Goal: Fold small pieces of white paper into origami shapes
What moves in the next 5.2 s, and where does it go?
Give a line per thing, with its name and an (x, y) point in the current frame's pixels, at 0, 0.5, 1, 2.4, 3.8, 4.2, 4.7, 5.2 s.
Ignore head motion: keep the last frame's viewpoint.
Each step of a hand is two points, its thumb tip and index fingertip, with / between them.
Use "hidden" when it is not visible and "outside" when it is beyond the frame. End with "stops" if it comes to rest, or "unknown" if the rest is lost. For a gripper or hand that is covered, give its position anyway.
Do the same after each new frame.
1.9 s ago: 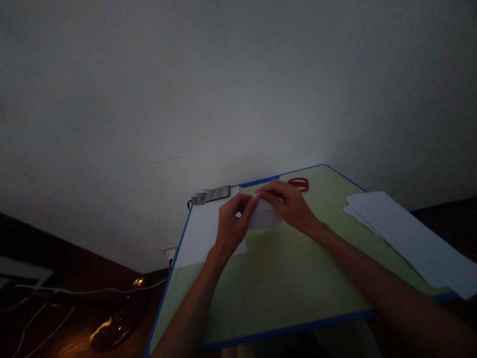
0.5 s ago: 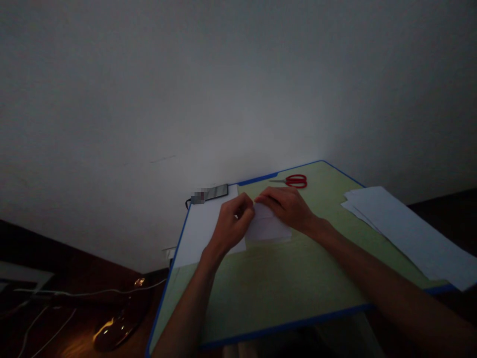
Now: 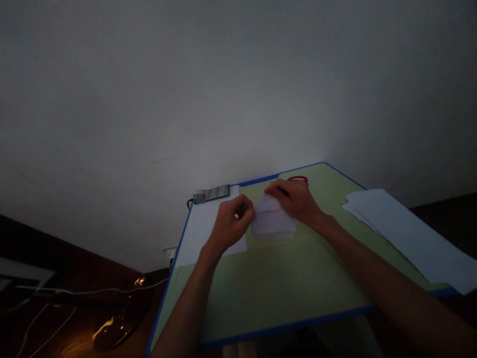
small folded white paper: (273, 218) (270, 219) (262, 214) (257, 210) (262, 200) (262, 204) (255, 211) (250, 210)
left hand: (252, 210)/(250, 216) (253, 204)/(252, 210) (257, 201)/(253, 207) (250, 199)/(249, 203) (257, 202)/(255, 202) (261, 205)/(251, 206) (253, 197)/(248, 200) (241, 191)/(246, 196)
right hand: (266, 189)/(266, 196) (265, 192)/(266, 199) (258, 203)/(261, 203) (266, 198)/(266, 202) (265, 196)/(267, 170) (263, 198)/(261, 171) (264, 200)/(250, 198) (261, 205)/(247, 197)

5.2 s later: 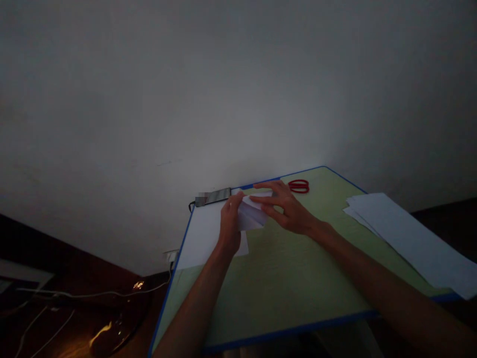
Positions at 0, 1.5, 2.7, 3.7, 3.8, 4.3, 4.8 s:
left hand: (243, 194)/(247, 199) (242, 195)/(235, 195) unknown
right hand: (263, 207)/(249, 200) (259, 199)/(257, 195) (256, 201)/(253, 192) (253, 207)/(247, 196) (253, 206)/(248, 198) (253, 204)/(251, 204) (262, 195)/(258, 191)

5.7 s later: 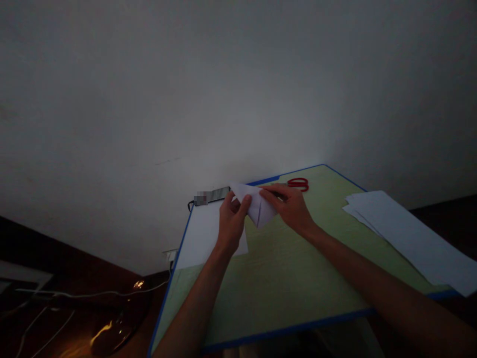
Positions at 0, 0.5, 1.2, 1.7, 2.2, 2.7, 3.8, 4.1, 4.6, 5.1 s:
small folded white paper: (256, 205) (263, 197) (266, 191) (266, 188) (268, 188) (266, 193) (251, 208) (247, 212) (252, 213) (253, 213)
left hand: (252, 195)/(247, 191) (266, 203)/(265, 205) (275, 212)/(269, 213) (267, 203)/(267, 212) (263, 201)/(268, 211) (261, 201)/(261, 215) (232, 197)/(242, 208) (230, 201)/(237, 211) (229, 190)/(238, 192) (231, 189)/(235, 191)
right hand: (261, 193)/(258, 191) (268, 185)/(266, 185) (275, 179)/(273, 180) (275, 177)/(273, 179) (277, 177)/(275, 178) (271, 181)/(270, 182) (262, 199)/(259, 199) (257, 205)/(255, 205) (259, 199)/(256, 201) (261, 200)/(259, 202)

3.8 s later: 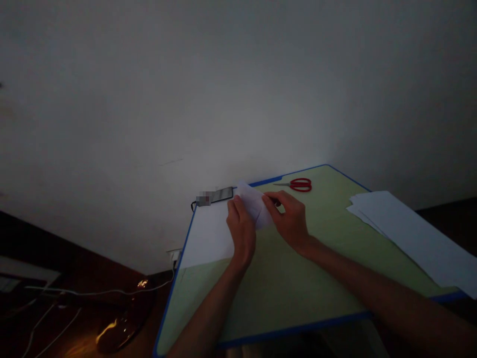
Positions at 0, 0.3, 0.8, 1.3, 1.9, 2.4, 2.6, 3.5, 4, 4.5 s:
small folded white paper: (255, 208) (252, 213) (256, 213) (257, 213) (256, 214) (252, 221) (253, 219) (251, 219) (251, 219) (250, 224)
left hand: (237, 198)/(246, 208) (234, 201)/(242, 212) (234, 190)/(242, 192) (236, 190)/(239, 192) (231, 192)/(236, 193) (224, 196)/(230, 197) (226, 195)/(232, 197) (225, 193)/(237, 196) (227, 193)/(235, 197) (220, 200)/(229, 201)
right hand: (266, 199)/(263, 199) (261, 205)/(259, 206) (263, 199)/(261, 201) (265, 200)/(263, 202) (263, 203)/(260, 205) (257, 208)/(256, 211) (258, 207)/(257, 210) (258, 207)/(257, 210) (259, 208)/(258, 211) (254, 211)/(255, 215)

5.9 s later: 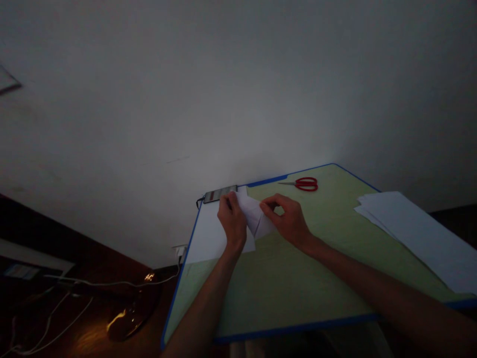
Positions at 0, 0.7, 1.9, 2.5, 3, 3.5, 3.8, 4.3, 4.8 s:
small folded white paper: (255, 217) (257, 211) (259, 207) (258, 205) (258, 205) (259, 208) (257, 210) (257, 210) (254, 220)
left hand: (232, 192)/(237, 202) (240, 194)/(245, 203) stops
right hand: (262, 205)/(263, 209) (266, 199)/(265, 203) (267, 199)/(268, 201) (267, 198)/(268, 200) (268, 197)/(267, 200) (268, 198)/(268, 202) (265, 202)/(266, 205) (266, 201)/(266, 204) (258, 207)/(259, 211)

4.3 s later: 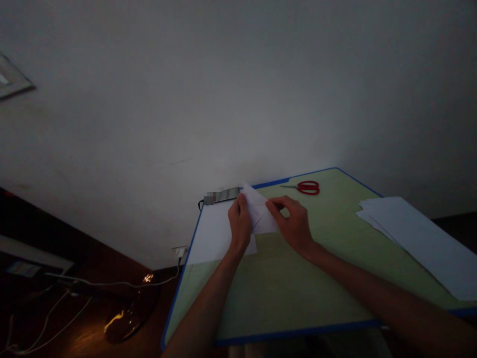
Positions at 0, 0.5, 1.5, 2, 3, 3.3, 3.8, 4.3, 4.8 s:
small folded white paper: (259, 212) (256, 222) (257, 226) (261, 226) (267, 227) (269, 234) (266, 246) (267, 250) (266, 242)
left hand: (242, 194)/(248, 208) (235, 193)/(240, 205) (239, 196)/(241, 202) (250, 196)/(252, 204) (263, 201)/(263, 205) (269, 207)/(269, 210) (275, 221)/(276, 226) (275, 225)/(275, 229) (272, 218)/(274, 220)
right hand: (268, 204)/(268, 207) (261, 209)/(262, 214) (258, 213)/(258, 212) (260, 210)/(262, 218) (266, 204)/(267, 202) (269, 202)/(269, 204) (280, 221)/(276, 221) (294, 211)/(292, 212) (274, 216)/(272, 218)

